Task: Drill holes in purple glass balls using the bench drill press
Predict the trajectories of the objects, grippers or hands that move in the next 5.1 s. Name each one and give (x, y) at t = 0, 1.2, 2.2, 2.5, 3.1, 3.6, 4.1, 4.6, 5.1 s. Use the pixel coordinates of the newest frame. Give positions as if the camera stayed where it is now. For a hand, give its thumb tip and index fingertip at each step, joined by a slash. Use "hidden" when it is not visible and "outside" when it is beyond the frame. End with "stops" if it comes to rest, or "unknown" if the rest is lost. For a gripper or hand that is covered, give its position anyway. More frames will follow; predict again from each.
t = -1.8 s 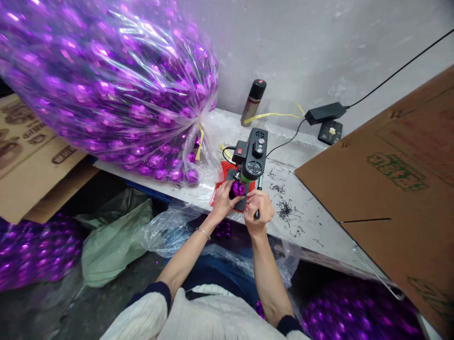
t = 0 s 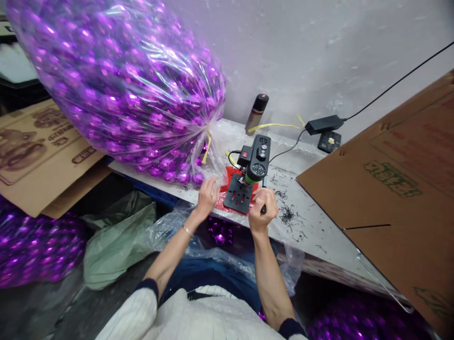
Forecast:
drill press lever with black handle: (264, 205) (265, 205) (272, 200) (269, 203) (260, 208) (259, 209) (272, 201) (264, 206) (263, 206)
purple glass ball: hidden (227, 191) (242, 191) (242, 193) (242, 192) (243, 193) (241, 193) hidden hidden
left hand: (217, 186)/(219, 179) (225, 186)/(223, 180) (245, 198)/(241, 184) (245, 200)/(240, 184) (245, 200)/(240, 184) (246, 200)/(240, 185) (245, 201)/(238, 184) (216, 187)/(220, 178) (201, 152)/(201, 146)
right hand: (263, 195)/(253, 203) (262, 195)/(253, 202) (268, 188)/(258, 196) (265, 191)/(257, 199) (257, 203)/(249, 206) (257, 205)/(249, 207) (268, 190)/(258, 199) (261, 196)/(253, 203) (260, 198)/(251, 204)

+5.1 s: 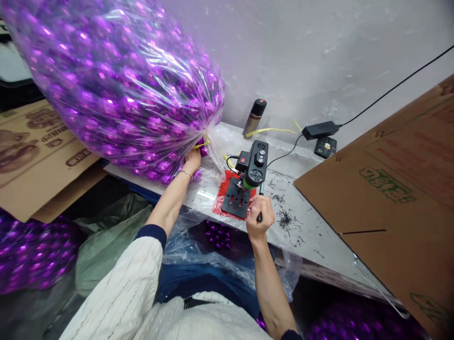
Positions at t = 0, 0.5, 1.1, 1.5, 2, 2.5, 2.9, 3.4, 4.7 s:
drill press lever with black handle: (260, 212) (261, 211) (271, 205) (268, 206) (261, 212) (257, 213) (256, 214) (268, 206) (261, 212)
purple glass ball: (201, 151) (209, 173) (230, 192) (236, 196) (239, 196) (240, 196) (240, 196) (237, 195) hidden
left hand: (199, 156)/(199, 149) (213, 175)/(209, 165) (235, 195)/(227, 188) (242, 204)/(236, 190) (244, 204)/(238, 188) (244, 203)/(238, 188) (243, 203)/(239, 188) (242, 202)/(234, 186) (215, 159)/(208, 150)
right hand: (258, 203)/(249, 210) (258, 202)/(250, 210) (266, 191)/(257, 201) (265, 194)/(255, 203) (258, 203)/(249, 207) (253, 208)/(247, 210) (254, 208)/(247, 211) (265, 195)/(254, 202) (258, 202)/(249, 207)

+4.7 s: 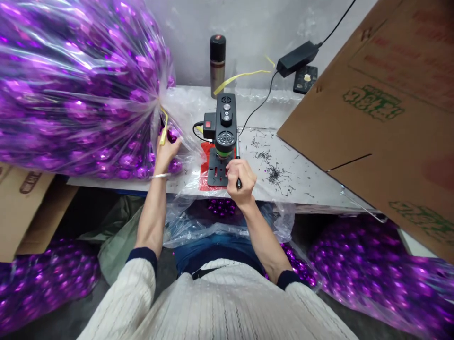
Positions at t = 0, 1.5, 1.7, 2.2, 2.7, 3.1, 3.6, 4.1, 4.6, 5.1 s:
drill press lever with black handle: (239, 178) (241, 178) (243, 176) (245, 169) (244, 171) (243, 173) (238, 181) (238, 180) (237, 181) (241, 179)
purple glass ball: (172, 136) (204, 184) (206, 183) (209, 170) (216, 167) (221, 167) stops
left hand: (183, 136)/(172, 127) (195, 178)/(201, 177) (200, 179)/(202, 177) (206, 166)/(206, 164) (223, 172)/(214, 161) (229, 173)/(220, 160) stops
right hand: (233, 169)/(226, 177) (235, 169)/(228, 178) (235, 165)/(230, 175) (235, 156)/(229, 169) (235, 161)/(229, 171) (235, 162)/(227, 170) (232, 174)/(226, 179) (233, 176)/(227, 181) (233, 177)/(227, 182) (237, 168)/(230, 178)

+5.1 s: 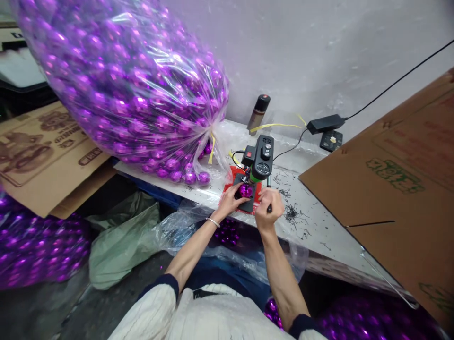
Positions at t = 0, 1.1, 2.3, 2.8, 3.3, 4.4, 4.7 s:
drill press lever with black handle: (270, 204) (268, 203) (278, 195) (275, 198) (272, 201) (264, 207) (267, 204)
purple glass ball: hidden (211, 153) (230, 189) (242, 188) (245, 190) stops
left hand: (248, 198)/(244, 182) (220, 158)/(215, 149) (229, 186)/(230, 183) (246, 194)/(241, 182) (248, 196)/(243, 183) stops
right hand: (268, 194)/(259, 201) (265, 193)/(257, 199) (273, 181)/(264, 192) (271, 187)/(262, 194) (267, 192)/(259, 196) (260, 202)/(254, 205) (265, 196)/(257, 203)

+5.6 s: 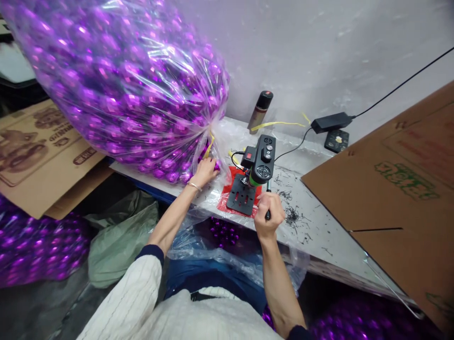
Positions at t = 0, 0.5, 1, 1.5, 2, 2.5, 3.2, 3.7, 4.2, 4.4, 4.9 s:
drill press lever with black handle: (268, 210) (278, 203) (276, 204) (274, 207) (264, 211) (263, 212) (276, 207) (268, 211) (266, 210) (266, 210) (275, 206)
purple glass ball: (214, 165) (235, 189) (244, 189) (246, 191) (247, 190) (246, 189) (245, 195) hidden hidden hidden hidden
purple glass ball: hidden hidden hidden hidden hidden hidden hidden hidden (206, 149) (213, 156) (230, 194)
left hand: (217, 172)/(216, 162) (237, 190)/(232, 183) (246, 199)/(240, 183) (249, 201)/(244, 184) (248, 202)/(244, 186) (247, 201)/(243, 186) (247, 204)/(242, 186) (221, 196)/(228, 189) (207, 156)/(207, 146) (218, 160)/(214, 149) (231, 192)/(230, 186)
right hand: (264, 200)/(257, 206) (274, 188)/(264, 198) (272, 192)/(262, 201) (269, 196)/(260, 203) (261, 206)/(254, 209) (261, 208)/(254, 210) (271, 196)/(261, 203) (265, 200)/(257, 208) (262, 202)/(254, 208) (263, 201)/(255, 208) (270, 194)/(262, 202)

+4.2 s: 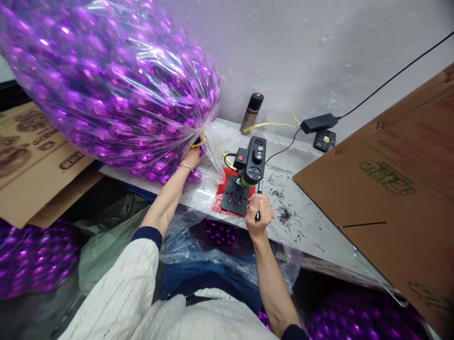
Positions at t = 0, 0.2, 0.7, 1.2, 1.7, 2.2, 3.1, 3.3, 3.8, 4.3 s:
drill press lever with black handle: (258, 210) (258, 210) (267, 206) (266, 206) (265, 206) (266, 206) (257, 210) stops
purple glass ball: (199, 150) (207, 157) (224, 195) (228, 196) (234, 194) (235, 193) stops
left hand: (201, 157)/(200, 148) (212, 162)/(208, 151) (225, 193)/(224, 187) (235, 202)/(225, 185) (239, 201)/(235, 186) stops
right hand: (255, 202)/(247, 209) (256, 202)/(247, 209) (262, 194)/(254, 203) (262, 195)/(254, 203) (260, 197)/(252, 203) (260, 196)/(253, 202) (254, 204)/(247, 208) (253, 206)/(247, 209) stops

